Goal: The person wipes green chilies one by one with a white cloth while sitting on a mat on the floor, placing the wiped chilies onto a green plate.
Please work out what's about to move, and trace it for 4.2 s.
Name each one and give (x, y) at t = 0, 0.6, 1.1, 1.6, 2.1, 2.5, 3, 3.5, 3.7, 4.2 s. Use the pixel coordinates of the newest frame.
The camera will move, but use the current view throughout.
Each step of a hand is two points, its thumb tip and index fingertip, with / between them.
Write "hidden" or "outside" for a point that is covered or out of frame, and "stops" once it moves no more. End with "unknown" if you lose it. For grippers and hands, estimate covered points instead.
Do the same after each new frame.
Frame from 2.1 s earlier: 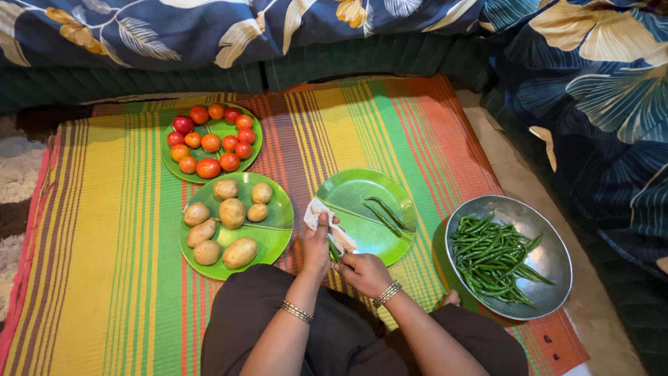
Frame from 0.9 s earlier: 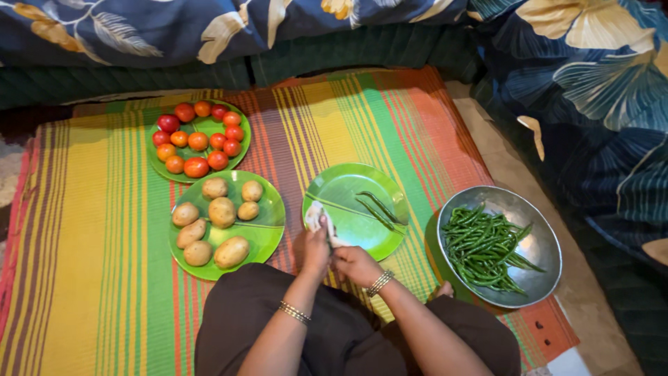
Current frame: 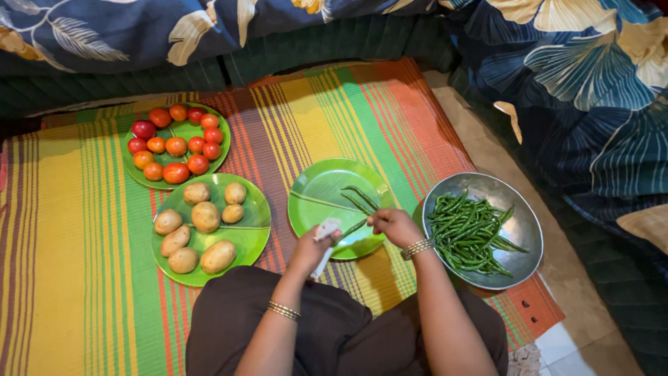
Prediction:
white cloth: (326, 238) (312, 227) (291, 227) (293, 225) (293, 224) (295, 224) (295, 226) (297, 225) (296, 224) (331, 248)
green chili: (353, 229) (342, 243) (353, 209) (359, 209) (359, 208) (357, 211) (352, 205) (353, 200) (353, 200) hidden
left hand: (340, 232)/(335, 229) (315, 219)/(320, 222) (274, 216)/(290, 216) (277, 214)/(294, 217) (280, 214)/(295, 214) (281, 213)/(296, 212) (283, 216)/(296, 208) (285, 215)/(297, 208) (286, 213)/(296, 206) (335, 249)/(326, 238)
right hand: (372, 220)/(370, 223) (354, 241)/(354, 246) (379, 210)/(375, 216) (381, 208)/(377, 214) (376, 216)/(376, 215) (376, 221)/(382, 216) (364, 215)/(369, 214) (365, 211)/(374, 197) (364, 212)/(373, 204) (363, 211)/(373, 205)

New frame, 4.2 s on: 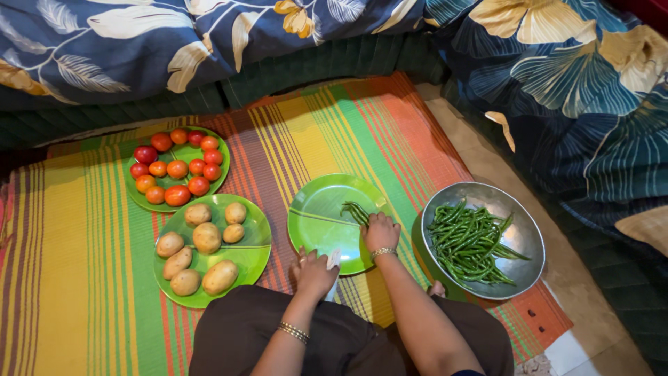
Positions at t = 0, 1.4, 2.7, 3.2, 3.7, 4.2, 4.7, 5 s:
white cloth: (332, 266) (336, 264) (322, 250) (317, 254) (351, 271) (326, 277) (331, 283) (330, 283)
green plate: (340, 223) (335, 242) (344, 248) stops
small bunch of green chilies: (357, 213) (365, 232) (373, 250) stops
green chili: hidden hidden hidden hidden (464, 190) (424, 304) (414, 305) (420, 302)
left hand: (336, 268)/(326, 257) (336, 258)/(335, 255) (323, 247)/(321, 239) (318, 260)/(318, 237) (365, 280)/(368, 273) (379, 299)/(370, 307) (388, 308)/(383, 313) (384, 307)/(378, 312)
right hand: (362, 227)/(372, 221) (364, 250)/(378, 244) (438, 220)/(442, 219) (434, 233)/(446, 236) (464, 194)/(460, 191) (451, 309)/(446, 296) (444, 307)/(438, 296) (449, 305)/(442, 293)

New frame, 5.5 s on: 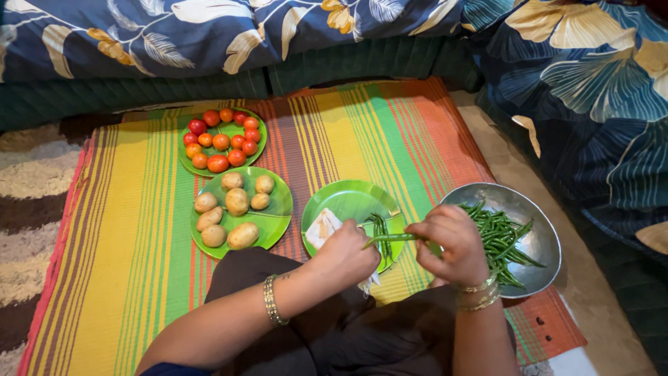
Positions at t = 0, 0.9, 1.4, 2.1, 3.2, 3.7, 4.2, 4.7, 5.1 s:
white cloth: (325, 229) (322, 231) (317, 230) (306, 231) (331, 217) (327, 224) (338, 227) (337, 232) (329, 237)
green chili: (392, 238) (383, 232) (367, 232) (345, 218) (349, 208) (328, 200) (312, 212) (316, 214) (310, 225)
left hand: (365, 260)/(358, 263) (360, 256)/(356, 258) (359, 248)/(355, 254) (346, 239)/(344, 238) (307, 199)/(325, 197) (315, 203)/(338, 199) (317, 214)/(327, 216) (321, 215)/(326, 221) (312, 205)/(315, 211)
right hand: (417, 245)/(410, 232) (404, 240)/(397, 229) (391, 235)/(385, 227) (365, 228)/(361, 219) (353, 220)/(352, 206) (339, 218)/(340, 197) (329, 238)/(327, 227) (329, 244)/(332, 241) (322, 252)/(324, 248)

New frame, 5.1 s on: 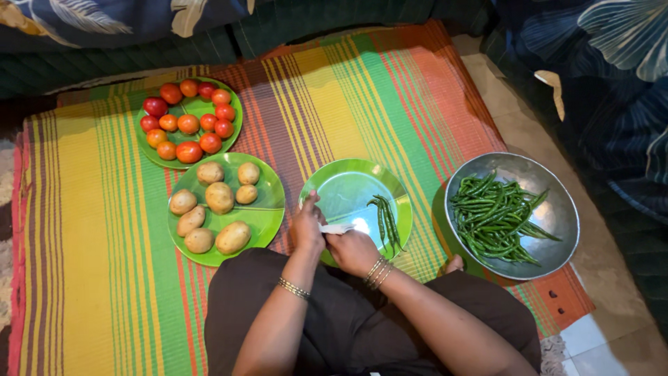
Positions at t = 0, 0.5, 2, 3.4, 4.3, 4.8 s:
white cloth: (336, 228) (288, 217) (293, 219) (298, 172) (336, 197) (347, 209)
green chili: (314, 218) (308, 240) hidden hidden hidden hidden
green chili: hidden hidden hidden hidden (502, 165) (351, 187)
left hand: (313, 193)/(317, 199) (245, 187)/(256, 195) (259, 188)/(270, 192) (287, 190)/(287, 175) (323, 198)/(326, 191) (326, 196)/(341, 192)
right hand: (331, 246)/(333, 241) (326, 255)/(332, 252) (384, 216)/(401, 209) (457, 195)/(459, 188) (520, 159)/(518, 161) (370, 204)/(367, 199)

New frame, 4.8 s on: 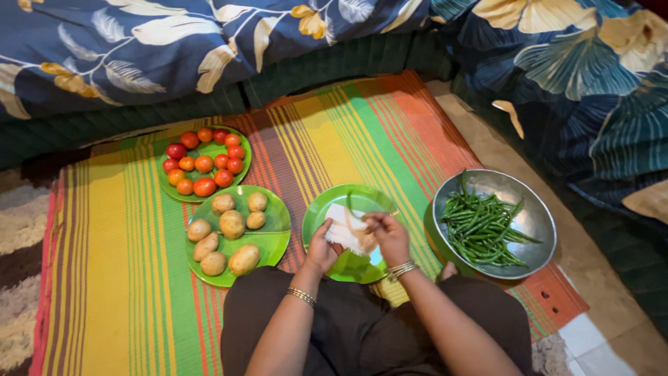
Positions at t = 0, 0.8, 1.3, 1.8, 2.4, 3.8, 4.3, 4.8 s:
white cloth: (350, 230) (341, 222) (343, 231) (350, 255) (353, 257) (354, 262) (352, 262) (349, 257)
green chili: (352, 208) (335, 235) (339, 242) (351, 232) (364, 221) (367, 227) stops
left hand: (330, 220)/(343, 216) (318, 213)/(334, 205) (332, 215)/(344, 218) (349, 229)/(357, 232) (354, 231)/(360, 237) (361, 235)/(363, 244) (359, 235)/(359, 246) (354, 232)/(354, 237)
right hand: (369, 221)/(367, 216) (344, 243)/(344, 240) (338, 251)/(342, 248) (354, 230)/(357, 226) (361, 231)/(365, 227) (370, 226)/(376, 231) (379, 217)/(386, 220) (366, 228)/(368, 222)

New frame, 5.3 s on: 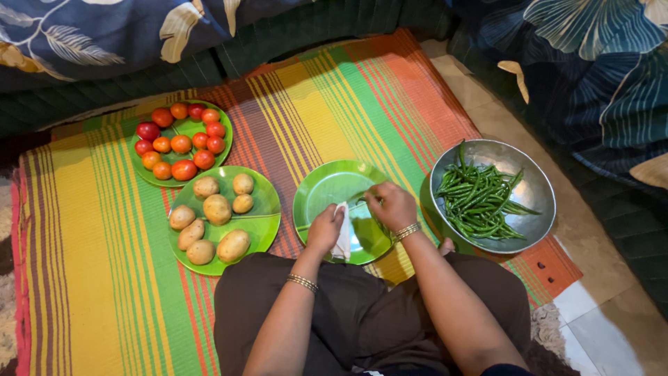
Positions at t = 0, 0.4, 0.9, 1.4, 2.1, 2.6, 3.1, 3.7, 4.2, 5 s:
white cloth: (341, 232) (336, 219) (333, 215) (332, 215) (310, 192) (273, 168) (331, 204) (382, 230) (382, 230) (331, 175)
green chili: (358, 198) (374, 195) hidden hidden hidden hidden hidden hidden hidden hidden
green chili: hidden hidden hidden hidden hidden hidden (477, 156) (374, 211) (343, 216) hidden
left hand: (343, 209)/(339, 212) (326, 194)/(330, 198) (322, 191)/(329, 194) (321, 191)/(328, 192) (280, 188)/(293, 180) (257, 200)/(273, 176) (322, 198)/(322, 195) (366, 234)/(367, 223) (359, 240)/(382, 244) (324, 173)/(330, 165)
right hand: (367, 196)/(371, 194) (383, 193)/(390, 203) (400, 199)/(408, 206) (390, 208)/(400, 205) (464, 165)/(464, 167) (445, 180)/(448, 183) (471, 163)/(476, 167) (383, 227)/(382, 225) (379, 256)/(376, 246) (346, 215)/(342, 201)

